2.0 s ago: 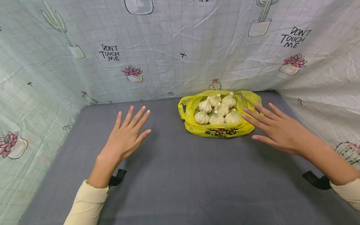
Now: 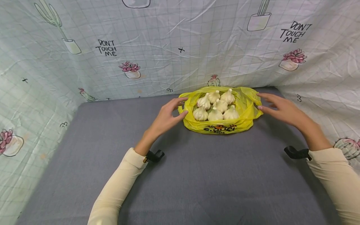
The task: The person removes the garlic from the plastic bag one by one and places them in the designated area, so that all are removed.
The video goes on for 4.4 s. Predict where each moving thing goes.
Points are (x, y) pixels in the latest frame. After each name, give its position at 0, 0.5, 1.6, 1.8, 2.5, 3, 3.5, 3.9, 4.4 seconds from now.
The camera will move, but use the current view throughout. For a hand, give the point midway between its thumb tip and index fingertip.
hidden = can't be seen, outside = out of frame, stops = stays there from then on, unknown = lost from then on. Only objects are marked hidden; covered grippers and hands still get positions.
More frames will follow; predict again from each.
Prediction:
left hand: (187, 105) (192, 104) (197, 105) (198, 105) (202, 109) (204, 107) (203, 107) (202, 108) (201, 105)
right hand: (257, 101) (254, 100) (249, 105) (249, 107) (250, 110) stops

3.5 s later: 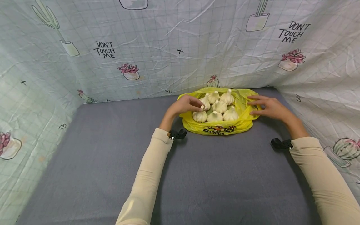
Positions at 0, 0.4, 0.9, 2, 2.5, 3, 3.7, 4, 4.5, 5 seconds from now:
white garlic bulb: (200, 116) (200, 115) (199, 113) (185, 108) (174, 107) (162, 104) (144, 101) (135, 100) (126, 101) (119, 106)
left hand: (202, 108) (202, 108) (200, 106) (185, 101) (174, 100) (161, 97) (143, 95) (134, 93) (124, 95) (116, 98)

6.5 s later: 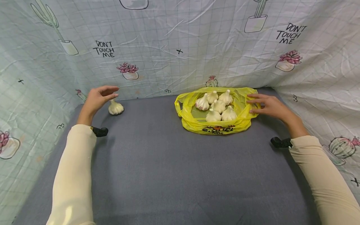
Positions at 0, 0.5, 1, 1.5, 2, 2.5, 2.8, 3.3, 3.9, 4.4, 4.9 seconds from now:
left hand: (117, 91) (140, 95) (154, 100) (166, 104) (178, 105) (190, 104) (196, 105) (206, 106) (211, 108) (213, 111) (213, 111)

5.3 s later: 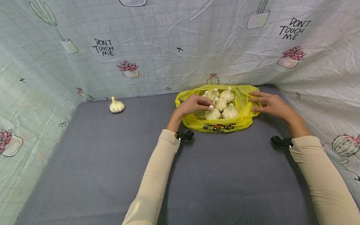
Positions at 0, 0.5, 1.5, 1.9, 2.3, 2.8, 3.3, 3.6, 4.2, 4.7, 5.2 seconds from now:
white garlic bulb: (213, 114) (207, 112) (189, 109) (182, 110) (177, 108) (168, 107) (157, 107) (150, 105) (139, 103) (134, 102) (132, 103)
left hand: (212, 108) (208, 105) (191, 101) (182, 101) (179, 100) (169, 99) (158, 98) (150, 96) (137, 94) (131, 94) (129, 95)

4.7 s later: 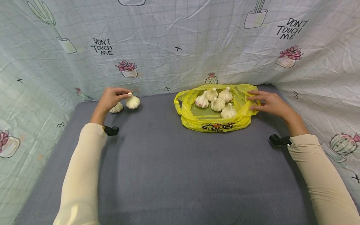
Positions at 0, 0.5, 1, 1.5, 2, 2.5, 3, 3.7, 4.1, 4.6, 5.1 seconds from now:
left hand: (130, 94) (127, 95) (126, 95) (124, 95) (125, 95) (124, 95) (136, 90) (165, 99) (182, 104) (199, 106) (209, 107)

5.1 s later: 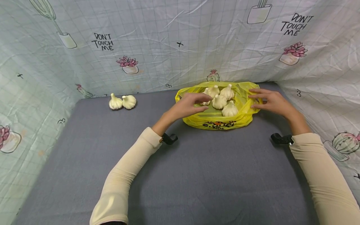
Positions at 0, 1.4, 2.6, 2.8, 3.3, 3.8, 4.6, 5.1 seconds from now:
white garlic bulb: (230, 109) (230, 109) (229, 111) (230, 111) (231, 111) (232, 111) (216, 102) (201, 101)
left hand: (210, 104) (226, 98) (232, 102) (232, 103) (234, 103) (237, 105) (217, 95) (199, 92)

